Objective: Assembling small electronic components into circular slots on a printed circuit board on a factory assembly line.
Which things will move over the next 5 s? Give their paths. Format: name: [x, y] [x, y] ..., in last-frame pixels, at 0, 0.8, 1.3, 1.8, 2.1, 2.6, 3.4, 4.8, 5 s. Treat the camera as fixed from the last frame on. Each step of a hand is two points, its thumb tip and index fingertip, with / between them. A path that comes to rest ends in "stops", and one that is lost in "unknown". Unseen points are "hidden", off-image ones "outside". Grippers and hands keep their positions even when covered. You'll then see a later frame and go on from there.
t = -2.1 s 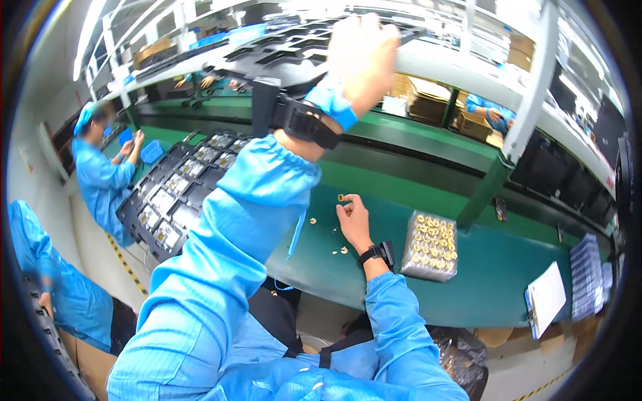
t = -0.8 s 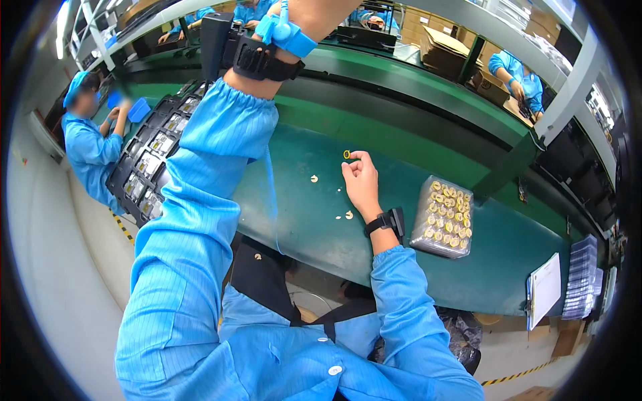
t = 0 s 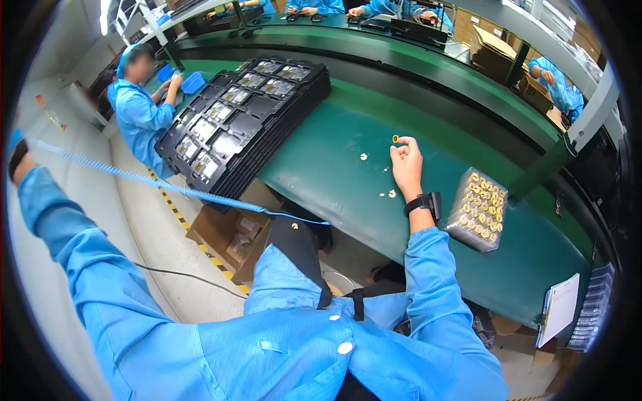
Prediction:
printed circuit board: [277, 87] [277, 87] [285, 87] [320, 94] [348, 101] [412, 121] [412, 112] [410, 129] [402, 123]
yellow-rimmed coin cell: [395, 139] [397, 139] [404, 143] [415, 134] [412, 135] [467, 128] [242, 125] [448, 119] [407, 131]
right hand: [396, 149]/[402, 143] [397, 148]/[402, 144] [401, 152]/[406, 147] [404, 148]/[413, 137] [403, 148]/[411, 137] [443, 135]/[463, 132] [256, 147]/[255, 124] [431, 129]/[450, 124] [408, 135]/[412, 132]

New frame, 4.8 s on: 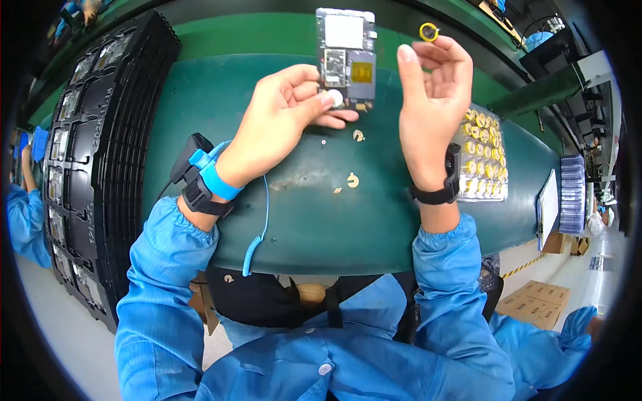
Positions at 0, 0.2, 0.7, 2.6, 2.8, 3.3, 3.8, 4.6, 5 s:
printed circuit board: [346, 58] [324, 50] [323, 44] [351, 84] [350, 87] [338, 93] [330, 89] [327, 50] [364, 26]
yellow-rimmed coin cell: [428, 32] [352, 58] [353, 82] [332, 98] [332, 96] [329, 97] [317, 94] [295, 83] [352, 34]
left hand: [341, 104]/[350, 89] [313, 77]/[317, 57] [312, 86]/[323, 74] [323, 85]/[328, 62] [325, 84]/[328, 58] [321, 82]/[326, 59] [319, 79]/[323, 56] [316, 79]/[319, 61] [307, 83]/[316, 73]
right hand: [399, 55]/[428, 39] [363, 78]/[365, 68] [357, 87]/[348, 82] [341, 90]/[345, 96] [343, 90]/[346, 93] [344, 95]/[346, 94] [350, 89]/[334, 74] [347, 75]/[351, 84] [380, 33]/[380, 33]

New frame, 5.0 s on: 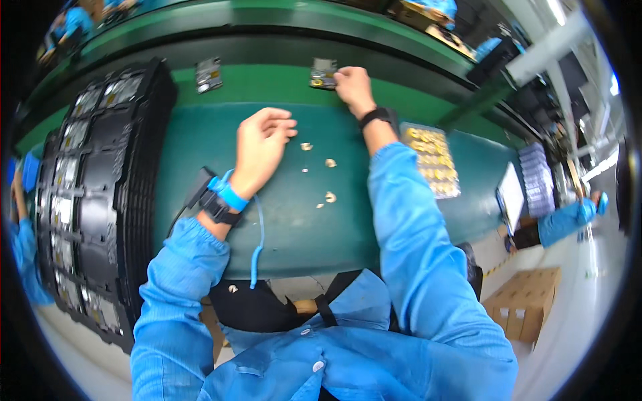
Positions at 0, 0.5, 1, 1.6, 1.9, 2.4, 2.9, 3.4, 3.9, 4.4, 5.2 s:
printed circuit board: [324, 74] [367, 86] stops
yellow-rimmed coin cell: [316, 82] [363, 92] [363, 92] [363, 92] [363, 92] [363, 92] [363, 92] [363, 92] [363, 92] [363, 92] hidden
printed circuit board: [209, 75] [209, 75] [209, 75] [209, 75] [209, 75] [209, 75] [209, 75] [209, 75] [209, 75] [256, 76] [297, 127]
yellow-rimmed coin cell: hidden hidden [427, 135] [292, 122] [294, 124] [300, 123] [298, 120] [297, 122] [288, 62] [299, 58] [297, 112]
left hand: [284, 124]/[290, 115] [286, 125]/[294, 122] [293, 132]/[298, 127] [288, 123]/[295, 121] [290, 123]/[296, 123] [296, 128]/[300, 124] [292, 120]/[296, 118] [292, 121]/[298, 125] [279, 115]/[269, 102] [271, 102]/[274, 99] [284, 109]/[297, 105]
right hand: [337, 74]/[337, 74] [428, 152]/[430, 147] [432, 138]/[434, 137] [299, 127]/[295, 124] [301, 130]/[300, 129] [303, 132]/[306, 131] [306, 125]/[307, 124] [307, 132]/[306, 124] [283, 74]/[293, 64] [277, 85]/[301, 63] [303, 108]/[305, 111]

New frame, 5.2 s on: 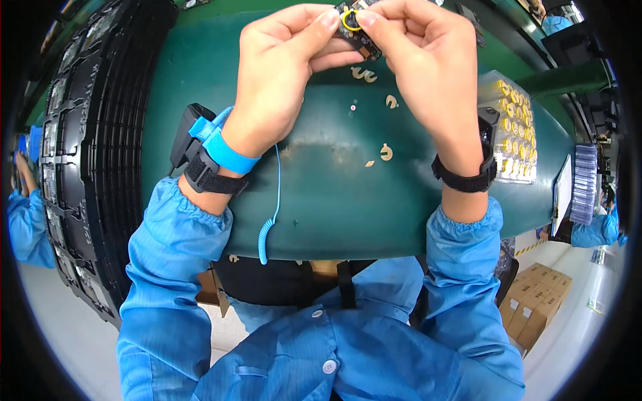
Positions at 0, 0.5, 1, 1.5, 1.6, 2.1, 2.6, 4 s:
printed circuit board: [363, 22] [360, 47] [356, 51] [357, 53] [359, 52] [352, 41] [348, 29] [372, 13]
right hand: [364, 11]/[366, 19] [371, 15]/[366, 30] [372, 17]/[367, 30] [371, 11]/[372, 27] [370, 10]/[371, 24] [375, 9]/[383, 27] [370, 11]/[380, 27] outside/[414, 3]

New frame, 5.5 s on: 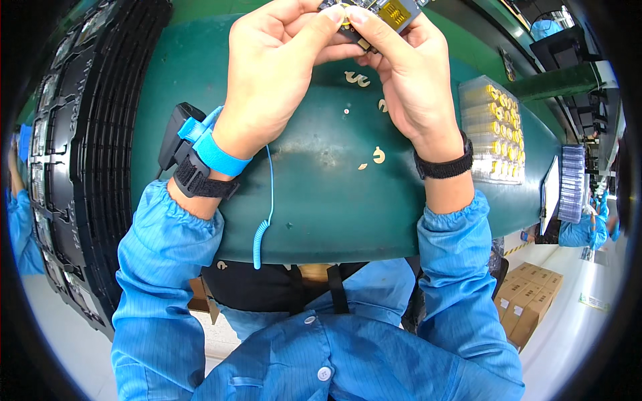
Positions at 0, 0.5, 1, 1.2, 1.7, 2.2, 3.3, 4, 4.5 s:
printed circuit board: [381, 14] outside outside [446, 1] stops
yellow-rimmed coin cell: [344, 17] outside outside [440, 5] stops
printed circuit board: hidden hidden outside outside outside outside [384, 35] [339, 3] outside
yellow-rimmed coin cell: hidden hidden hidden hidden hidden [505, 148] [378, 62] [323, 20] [338, 20]
left hand: [330, 13]/[343, 4] [332, 9]/[347, 1] [333, 33]/[335, 22] [331, 31]/[338, 26] [336, 30]/[345, 28] [311, 12]/outside [366, 53]/[371, 63] [316, 10]/[339, 17] [332, 21]/[334, 11]
right hand: [363, 5]/outside [380, 2]/outside outside outside [343, 15]/outside [512, 154]/[514, 145] [398, 56]/[380, 38] [347, 32]/[342, 26] [350, 40]/[357, 37]

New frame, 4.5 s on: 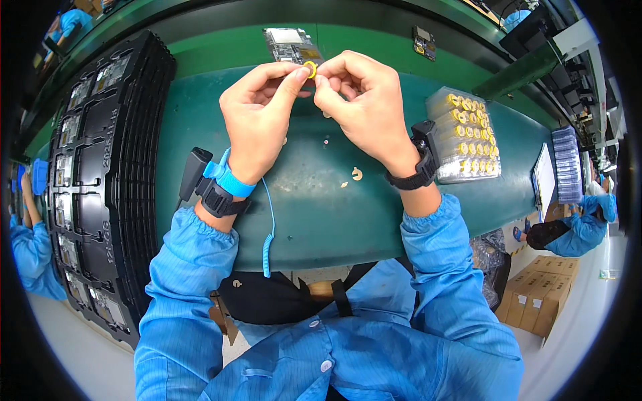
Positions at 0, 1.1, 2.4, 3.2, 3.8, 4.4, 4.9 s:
printed circuit board: [294, 52] [315, 71] [320, 81] [318, 84] [321, 75] stops
yellow-rimmed coin cell: [310, 69] [306, 74] [308, 86] stops
left hand: [303, 74]/[304, 64] [297, 70]/[309, 76] [303, 73]/[311, 88] [304, 74]/[310, 87] [312, 82]/[308, 91] [310, 79]/[308, 87] [305, 78]/[309, 85]

